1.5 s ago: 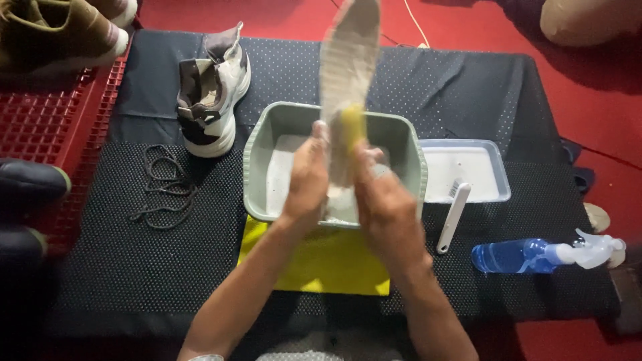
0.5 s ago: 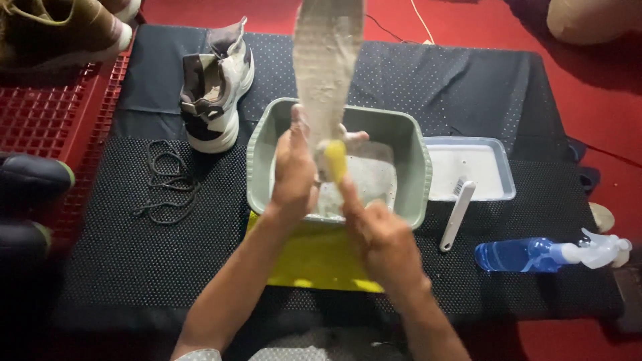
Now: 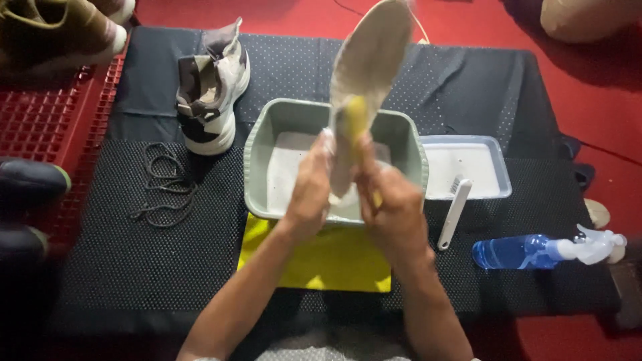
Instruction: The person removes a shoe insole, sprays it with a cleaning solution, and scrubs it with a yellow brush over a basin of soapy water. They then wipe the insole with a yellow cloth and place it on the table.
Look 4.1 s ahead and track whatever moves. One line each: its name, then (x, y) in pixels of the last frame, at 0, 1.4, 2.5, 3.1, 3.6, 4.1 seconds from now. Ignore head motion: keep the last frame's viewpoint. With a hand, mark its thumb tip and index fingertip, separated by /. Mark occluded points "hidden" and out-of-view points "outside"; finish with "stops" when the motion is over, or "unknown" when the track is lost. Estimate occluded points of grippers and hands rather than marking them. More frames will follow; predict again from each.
beige shoe insole: (359, 95) (346, 156) (313, 137) (352, 128) (312, 101) (320, 124)
yellow scrub brush: (361, 140) (360, 148) (317, 179) (380, 118) (330, 131) (338, 157)
left hand: (314, 124)/(335, 111) (298, 128)/(331, 129) (290, 123)/(304, 109) (334, 126)/(355, 102) (285, 65)/(342, 57) (318, 109)/(354, 108)
right hand: (357, 178)/(359, 140) (356, 182)/(360, 148) (316, 214)/(314, 177) (372, 154)/(380, 116) (338, 183)/(341, 141) (341, 193)/(335, 162)

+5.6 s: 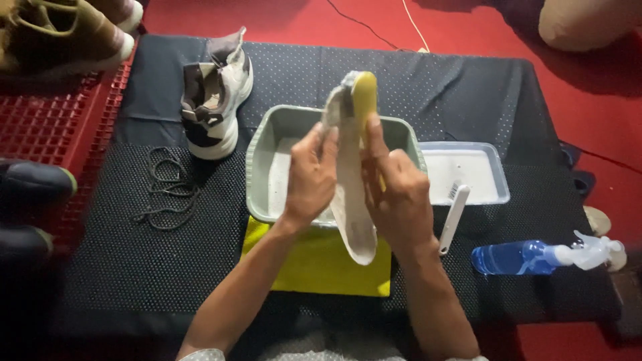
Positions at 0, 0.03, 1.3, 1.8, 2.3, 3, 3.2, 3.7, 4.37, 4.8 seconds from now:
beige shoe insole: (348, 172) (343, 170) (314, 171) (306, 170) (322, 174) (312, 174) (321, 182) (325, 182) (307, 174) (307, 171)
yellow scrub brush: (368, 118) (363, 126) (325, 161) (316, 182) (332, 156) (321, 170) (348, 138) (357, 128) (317, 188) (315, 191)
left hand: (346, 128)/(364, 132) (338, 122)/(355, 123) (303, 108)/(307, 97) (262, 114)/(321, 107) (274, 110)/(341, 113) (275, 99)/(334, 117) (290, 106)/(345, 127) (310, 115)/(347, 139) (291, 101)/(334, 127) (274, 96)/(335, 129)
right hand: (367, 162)/(371, 123) (363, 171)/(366, 133) (333, 207)/(331, 170) (328, 220)/(318, 182) (340, 194)/(332, 160) (327, 211)/(319, 173) (351, 172)/(347, 137) (357, 155)/(355, 120) (331, 218)/(322, 184) (322, 225)/(314, 192)

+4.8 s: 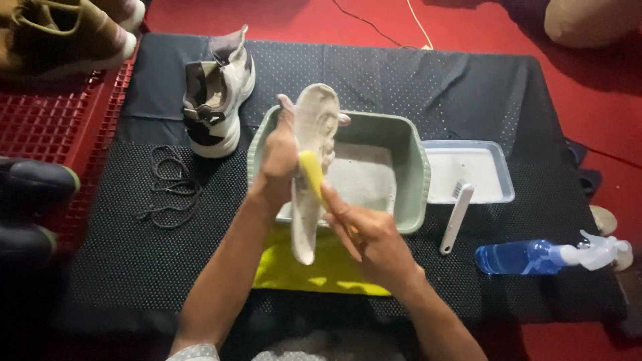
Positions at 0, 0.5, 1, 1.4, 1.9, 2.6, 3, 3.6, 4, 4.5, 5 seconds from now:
beige shoe insole: (311, 170) (317, 163) (332, 166) (329, 162) (315, 150) (335, 128) (325, 119) (315, 116) (329, 123) (322, 111) (314, 99)
yellow scrub brush: (320, 191) (330, 175) (347, 153) (347, 168) (357, 181) (357, 141) (337, 164) (334, 140) (349, 141) (344, 142) (340, 154)
left hand: (278, 95)/(340, 128) (283, 100)/(334, 106) (333, 120)/(350, 124) (321, 110)/(336, 106) (301, 103)/(322, 99) (311, 127)/(371, 119) (281, 118)/(353, 130) (272, 102)/(326, 95) (304, 110)/(352, 106) (284, 108)/(343, 104) (276, 98)/(332, 93)
right hand: (327, 224)/(318, 191) (340, 214)/(332, 179) (351, 185)/(347, 147) (348, 201)/(344, 163) (362, 212)/(357, 177) (356, 170)/(359, 133) (345, 200)/(347, 158) (339, 172)/(333, 135) (352, 169)/(350, 133) (345, 174)/(354, 133) (349, 185)/(354, 145)

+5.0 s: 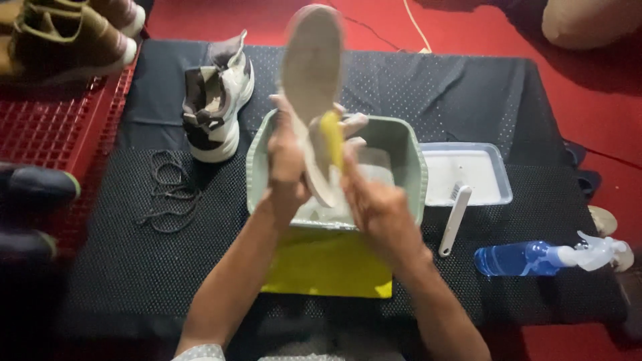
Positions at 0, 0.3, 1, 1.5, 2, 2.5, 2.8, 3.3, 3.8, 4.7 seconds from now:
beige shoe insole: (312, 102) (307, 99) (330, 153) (326, 159) (312, 124) (317, 134) (311, 129) (346, 130) (355, 138) (354, 130)
yellow scrub brush: (338, 155) (331, 177) (344, 149) (388, 131) (423, 176) (431, 188) (443, 198) (447, 192) (466, 180) (460, 177)
left hand: (274, 101)/(329, 96) (274, 102)/(331, 101) (320, 137)/(334, 124) (307, 140)/(337, 147) (314, 130)/(313, 114) (314, 118)/(328, 124) (323, 138)/(315, 122) (341, 108)/(355, 115) (330, 103)/(374, 120) (326, 98)/(376, 113)
right hand: (348, 187)/(352, 147) (339, 212)/(336, 176) (343, 175)/(343, 142) (390, 154)/(391, 124) (417, 199)/(430, 171) (429, 215)/(438, 183) (437, 225)/(450, 195) (453, 214)/(448, 196) (463, 207)/(476, 181) (460, 209)/(473, 172)

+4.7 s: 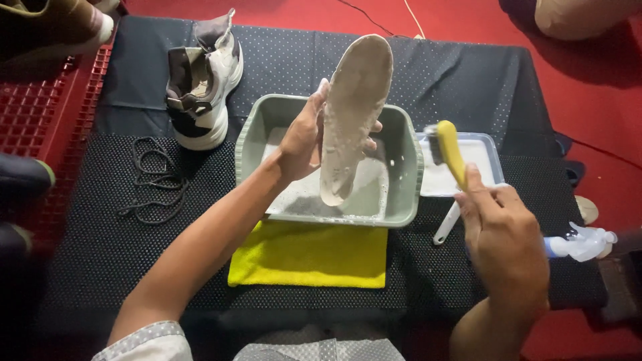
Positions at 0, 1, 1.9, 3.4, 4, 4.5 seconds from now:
beige shoe insole: (351, 118) (373, 139) (369, 135) (367, 131) (369, 136) (362, 124)
yellow scrub brush: (457, 167) (417, 135) (457, 175) (447, 180) (409, 110) (379, 151)
left hand: (324, 84)/(374, 101) (357, 102)/(391, 118) (351, 95)/(393, 110) (346, 92)/(389, 105) (364, 98)/(394, 104) (337, 84)/(386, 94)
right hand: (457, 200)/(471, 163) (432, 164)/(432, 131) (455, 190)/(465, 187) (457, 186)/(456, 205) (423, 145)/(427, 110) (395, 181)/(388, 150)

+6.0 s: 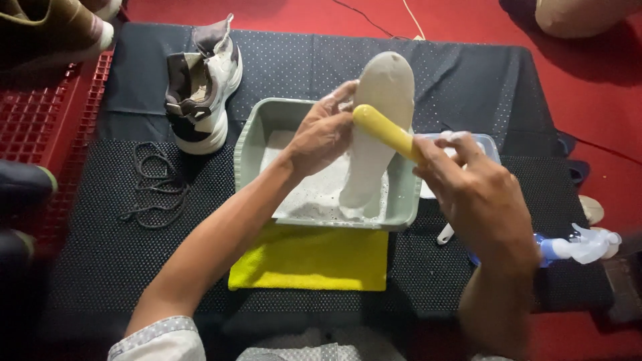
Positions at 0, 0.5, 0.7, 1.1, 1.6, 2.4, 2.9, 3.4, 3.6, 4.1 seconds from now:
beige shoe insole: (377, 130) (368, 122) (369, 129) (374, 146) (381, 148) (378, 136) (381, 142) (387, 148) (382, 139) (349, 130)
yellow scrub brush: (397, 138) (429, 170) (461, 178) (459, 178) (388, 126) (445, 182) (420, 142) (373, 134) (433, 135) (444, 185)
left hand: (363, 115)/(372, 89) (353, 105)/(358, 86) (357, 108)/(362, 96) (368, 125)/(374, 117) (376, 141)/(372, 133) (367, 124)/(369, 108) (367, 120)/(376, 115) (367, 145)/(377, 118) (368, 120)/(377, 112) (339, 96)/(371, 90)
right hand: (416, 172)/(417, 137) (447, 207)/(443, 179) (462, 202)/(472, 186) (462, 200)/(469, 195) (401, 160)/(405, 128) (448, 189)/(456, 197) (436, 184)/(438, 150) (388, 170)/(391, 134) (446, 174)/(452, 143) (445, 189)/(450, 205)

